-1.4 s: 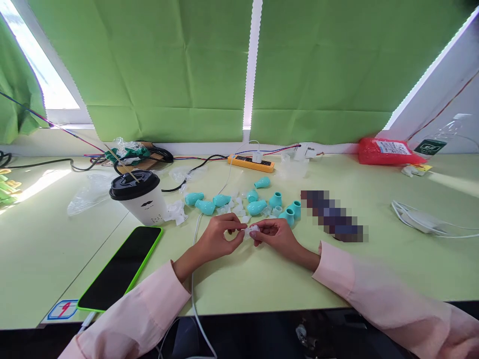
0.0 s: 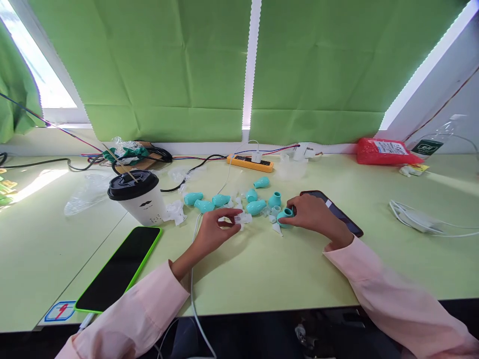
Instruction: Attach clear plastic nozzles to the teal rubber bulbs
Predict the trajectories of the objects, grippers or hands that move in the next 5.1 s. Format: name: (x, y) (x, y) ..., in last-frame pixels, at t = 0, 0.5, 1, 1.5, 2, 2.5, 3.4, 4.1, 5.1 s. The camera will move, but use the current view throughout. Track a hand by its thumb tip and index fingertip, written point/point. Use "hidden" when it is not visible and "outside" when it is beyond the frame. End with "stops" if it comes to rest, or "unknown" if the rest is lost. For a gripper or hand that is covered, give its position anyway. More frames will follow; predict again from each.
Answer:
teal rubber bulb: (284, 215) (273, 224) (274, 225) (271, 229) (267, 231) (266, 228) (268, 225) (280, 214) (272, 232)
clear plastic nozzle base: (243, 218) (243, 218) (246, 223) (247, 227) (247, 229) (247, 226) (246, 223) (278, 202) (259, 221)
left hand: (240, 225)/(243, 212) (242, 222)/(245, 212) (247, 230)/(248, 218) (247, 231)/(248, 224) (248, 236)/(250, 223) (248, 233)/(247, 219) (249, 231)/(248, 211) (252, 230)/(262, 219) (246, 212)/(249, 207)
right hand: (280, 219)/(295, 218) (274, 231)/(278, 217) (260, 239)/(263, 221) (262, 235)/(259, 226) (258, 238)/(258, 229) (254, 241)/(256, 226) (256, 239)/(257, 224) (281, 212)/(276, 210) (260, 230)/(256, 226)

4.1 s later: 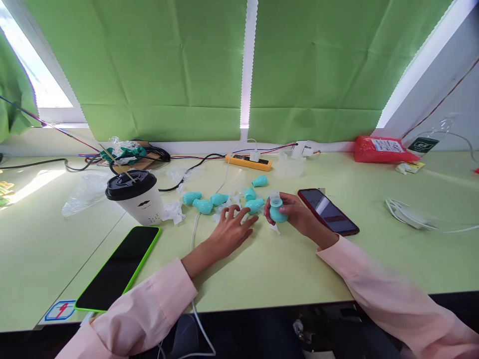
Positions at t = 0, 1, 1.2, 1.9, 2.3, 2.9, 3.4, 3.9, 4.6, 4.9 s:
teal rubber bulb: (278, 212) (270, 230) (268, 231) (268, 234) (263, 239) (256, 189) (241, 179) stops
clear plastic nozzle base: (275, 200) (257, 220) (256, 221) (256, 222) (254, 223) (261, 172) (243, 168) stops
translucent nozzle tip: hidden (248, 212) (247, 214) (249, 214) (247, 213) (262, 160) (244, 163) stops
left hand: (250, 229)/(260, 217) (244, 210)/(247, 206) (244, 211)/(247, 208) (246, 213)/(252, 213) (247, 214)/(255, 215) (228, 199)/(234, 196) (214, 210)/(215, 205) (227, 220)/(242, 209) (230, 217)/(230, 219) (231, 216)/(230, 218)
right hand: (278, 210)/(274, 208) (258, 228)/(254, 225) (256, 230)/(253, 227) (258, 229)/(255, 230) (258, 229)/(254, 232) (257, 174)/(256, 167) (242, 171)/(244, 164) (240, 173)/(236, 169) (239, 191)/(235, 188) (239, 194)/(232, 190)

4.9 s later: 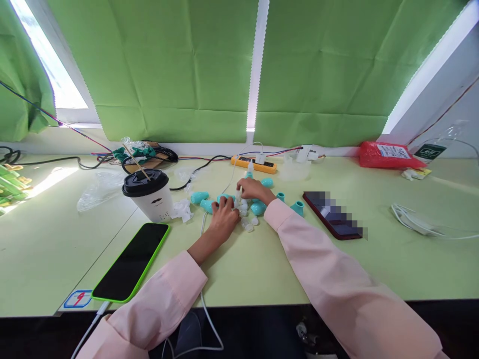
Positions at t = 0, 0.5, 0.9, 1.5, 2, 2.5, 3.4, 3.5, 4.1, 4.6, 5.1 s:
teal rubber bulb: (257, 208) (257, 208) (257, 208) (257, 208) (257, 208) (257, 208) (257, 208) (257, 208) (261, 207) (259, 204) (267, 216)
clear plastic nozzle base: hidden hidden (252, 205) (260, 217) (261, 219) (260, 220) (261, 221) (260, 220) (246, 211) (245, 213) (250, 216)
left hand: (238, 216)/(236, 218) (237, 212)/(240, 214) (247, 210)/(246, 206) (255, 220)/(254, 215) (262, 226)/(260, 220) (263, 225)/(262, 222) (262, 225)/(253, 219) (263, 225)/(254, 219) (253, 209)/(250, 210) (248, 207)/(246, 200) (246, 206)/(247, 225)
right hand: (245, 195)/(238, 191) (246, 193)/(238, 186) (255, 197)/(254, 198) (266, 214)/(259, 216) (267, 216)/(266, 218) (267, 217)/(265, 219) (266, 218)/(265, 222) (266, 219)/(265, 223) (264, 216)/(260, 205) (265, 208)/(252, 197) (271, 219)/(268, 209)

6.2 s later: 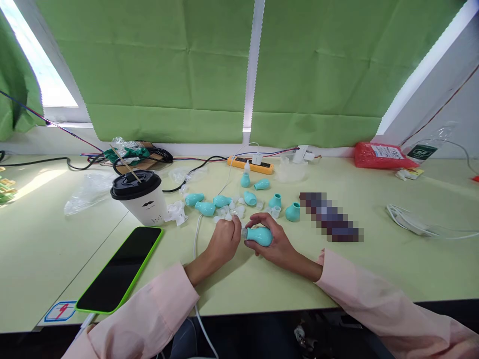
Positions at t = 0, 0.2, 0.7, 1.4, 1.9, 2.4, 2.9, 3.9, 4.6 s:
teal rubber bulb: (260, 236) (259, 236) (259, 236) (259, 236) (261, 233) (273, 226) (272, 228) (272, 232) (274, 233)
clear plastic nozzle base: (244, 233) (244, 234) (244, 235) (246, 232) (247, 229) (259, 217) (258, 219) (251, 227) (252, 228)
left hand: (238, 220)/(240, 235) (241, 220)/(240, 238) (244, 222)/(238, 242) (246, 224)/(241, 241) (242, 216)/(244, 232) (231, 230)/(247, 219) (223, 223)/(223, 221) (240, 229)/(242, 222) (242, 229)/(241, 225)
right hand: (248, 244)/(251, 220) (247, 247)/(250, 221) (249, 249)/(248, 225) (250, 249)/(246, 227) (251, 236)/(249, 227) (264, 217)/(262, 216) (262, 219)/(260, 218) (257, 235)/(254, 224) (259, 238)/(255, 225)

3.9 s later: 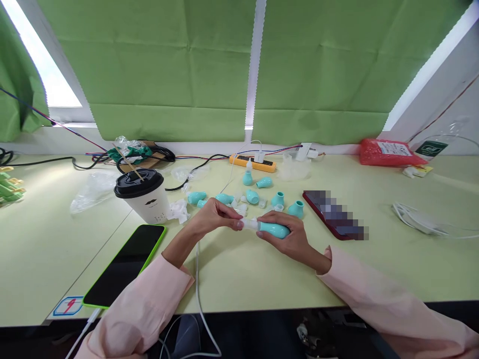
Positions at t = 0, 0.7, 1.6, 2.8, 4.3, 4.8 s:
teal rubber bulb: (275, 230) (277, 232) (271, 228) (280, 188) stops
clear plastic nozzle base: (254, 225) (255, 226) (253, 220) (281, 180) (285, 179) (285, 179)
translucent nozzle tip: (245, 222) (247, 224) (247, 216) (283, 175) stops
left hand: (242, 227)/(244, 221) (244, 228)/(243, 223) (250, 213)/(248, 207) (226, 201)/(233, 197) (242, 212)/(245, 210) (251, 216)/(256, 209)
right hand: (260, 233)/(257, 222) (262, 236)/(257, 223) (259, 228)/(255, 221) (283, 186)/(281, 166) (260, 222)/(254, 212) (262, 217)/(255, 207)

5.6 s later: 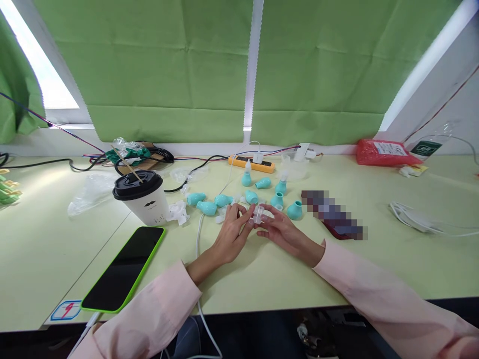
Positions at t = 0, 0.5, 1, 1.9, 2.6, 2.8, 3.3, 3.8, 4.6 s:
clear plastic nozzle base: (257, 214) (259, 213) (260, 214) (258, 227) (257, 229) (258, 229) (263, 219) (280, 203) (271, 212)
left hand: (253, 221)/(260, 205) (258, 227)/(260, 203) (250, 214)/(258, 204) (257, 221)/(261, 217) (257, 226)/(259, 221) (258, 224)/(260, 220) (256, 218)/(260, 205) (227, 206)/(232, 201) (205, 213)/(216, 206)
right hand: (263, 217)/(258, 206) (264, 215)/(261, 208) (264, 218)/(261, 208) (256, 240)/(267, 229) (259, 243)/(266, 231) (259, 242)/(265, 228) (264, 226)/(269, 216) (278, 205)/(285, 201) (270, 215)/(275, 208)

